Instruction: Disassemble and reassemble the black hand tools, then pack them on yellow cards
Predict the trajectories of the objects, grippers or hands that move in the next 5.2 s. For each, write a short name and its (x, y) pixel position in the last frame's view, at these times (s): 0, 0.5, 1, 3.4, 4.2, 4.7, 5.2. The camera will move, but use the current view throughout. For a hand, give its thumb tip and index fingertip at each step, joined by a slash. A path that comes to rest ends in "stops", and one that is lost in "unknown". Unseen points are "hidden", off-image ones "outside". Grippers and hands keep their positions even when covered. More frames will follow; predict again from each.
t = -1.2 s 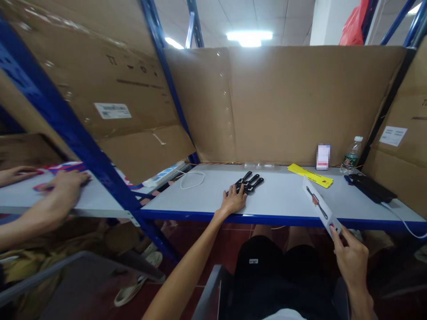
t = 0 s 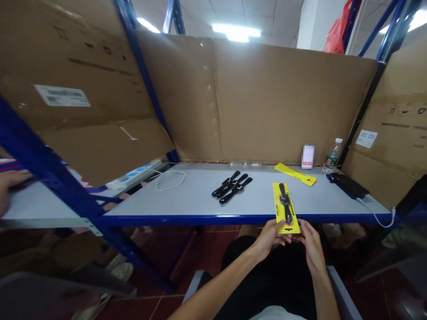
black spokeshave packaged on yellow card: (286, 208) (290, 224) (264, 201) (353, 158) (190, 185) (192, 174) (197, 174)
left hand: (288, 219)/(291, 227) (288, 238)/(291, 246) (252, 220)/(259, 230) (255, 225)/(264, 230) (192, 178)/(190, 186) (192, 173)/(189, 176) (213, 171)/(210, 172)
right hand: (300, 220)/(295, 222) (287, 228)/(287, 226) (285, 237)/(275, 232) (345, 205)/(313, 202) unknown

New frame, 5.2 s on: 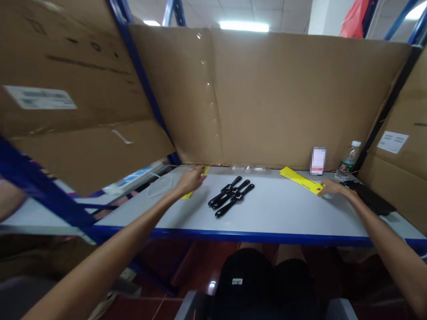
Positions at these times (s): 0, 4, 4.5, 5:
black spokeshave packaged on yellow card: (195, 181) (209, 179) stops
black spokeshave: (236, 199) (265, 190) stops
left hand: (213, 178)/(210, 178) (245, 176)/(252, 185) (251, 190)/(249, 186) (248, 191)/(249, 182)
right hand: (319, 196)/(322, 192) (284, 191)/(280, 193) (289, 199)/(281, 196) (279, 197)/(273, 191)

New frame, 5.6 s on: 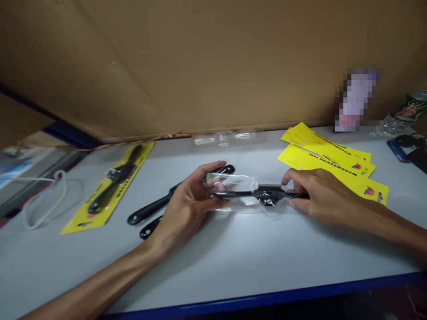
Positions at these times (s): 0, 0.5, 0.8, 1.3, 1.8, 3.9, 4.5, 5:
black spokeshave: (266, 194) (262, 202) (263, 203) (268, 202) (270, 203) (272, 197) (273, 196) (273, 193)
clear plastic blister shell: (257, 194) (258, 204) (259, 206) (266, 206) (270, 207) (272, 199) (273, 199) (274, 194)
yellow card with white printed back: (334, 174) (334, 174) (334, 174) (334, 174) (334, 174) outside outside outside
left hand: (231, 199)/(226, 162) (218, 211)/(233, 207) (228, 221)/(240, 218) (229, 220)/(238, 219) (229, 215)/(243, 211) (240, 207)/(255, 175) (238, 203)/(258, 171) (242, 198)/(263, 169)
right hand: (292, 198)/(286, 189) (301, 189)/(292, 197) (297, 192)/(288, 197) (291, 201)/(294, 192) (296, 190)/(293, 181) outside outside outside

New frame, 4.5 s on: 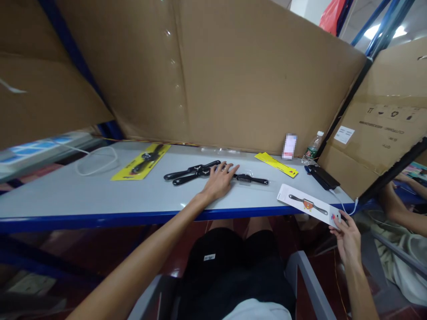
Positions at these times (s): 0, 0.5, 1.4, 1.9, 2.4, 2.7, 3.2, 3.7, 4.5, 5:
yellow card with white printed back: (309, 205) (304, 198) (303, 193) (300, 192) (302, 193) (301, 194) (298, 192) (302, 193) (299, 194) (291, 189)
right hand: (333, 218)/(338, 210) (326, 211)/(333, 205) (324, 199)/(332, 191) (321, 198)/(329, 190) (324, 201)/(330, 192) (325, 200)/(330, 191) (321, 197)/(325, 188) (325, 197)/(331, 190) (322, 199)/(327, 191) (316, 195)/(318, 188)

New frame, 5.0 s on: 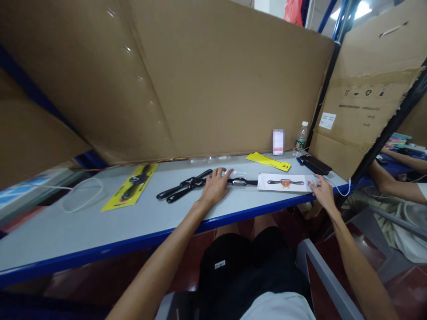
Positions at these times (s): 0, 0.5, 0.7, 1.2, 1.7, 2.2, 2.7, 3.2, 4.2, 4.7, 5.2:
yellow card with white printed back: (286, 182) (286, 183) (285, 184) (285, 184) (285, 184) (285, 185) (286, 184) (279, 180) (253, 187) (205, 160) (131, 177)
left hand: (222, 185)/(233, 169) (256, 191)/(260, 178) (257, 188)/(260, 176) (257, 187)/(260, 176) (257, 187)/(258, 177) (252, 184)/(254, 174) (218, 182)/(212, 172) (216, 180)/(216, 179) (232, 184)/(229, 190) (165, 173)/(172, 175) (117, 175)/(125, 176)
right hand: (310, 183)/(312, 176) (308, 183)/(311, 178) (307, 185)/(310, 178) (308, 184)/(310, 178) (308, 184)/(311, 178) (309, 184)/(311, 178) (308, 184)/(311, 178) (300, 178)/(303, 174) (277, 183)/(280, 178) (278, 181)/(275, 182) (277, 182)/(273, 185)

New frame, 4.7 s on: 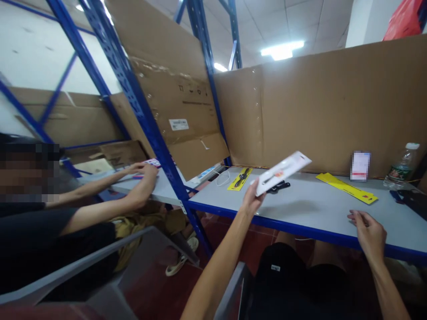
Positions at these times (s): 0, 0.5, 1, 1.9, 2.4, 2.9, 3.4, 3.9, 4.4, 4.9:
black spokeshave: (278, 188) (278, 188) (278, 188) (274, 186) (281, 186) (278, 187) (306, 198) (304, 201) (309, 202) (319, 200)
yellow card with white printed back: (283, 172) (242, 175) (251, 179) stops
clear plastic blister shell: (286, 172) (286, 172) (286, 172) (286, 172) (287, 167) (288, 161) (312, 182) (303, 205) (305, 205) (315, 204)
left hand: (258, 177)/(261, 179) (238, 172)/(239, 174) (252, 186)/(253, 185) (266, 195)/(265, 190) (264, 203)/(267, 202) (267, 203)/(271, 201) (296, 203)/(300, 201) (289, 190)/(288, 191) (297, 209)/(293, 202) (296, 202)/(293, 199)
right hand: (354, 212)/(350, 212) (352, 212)/(346, 215) (348, 213)/(344, 217) (333, 189)/(335, 186) unknown

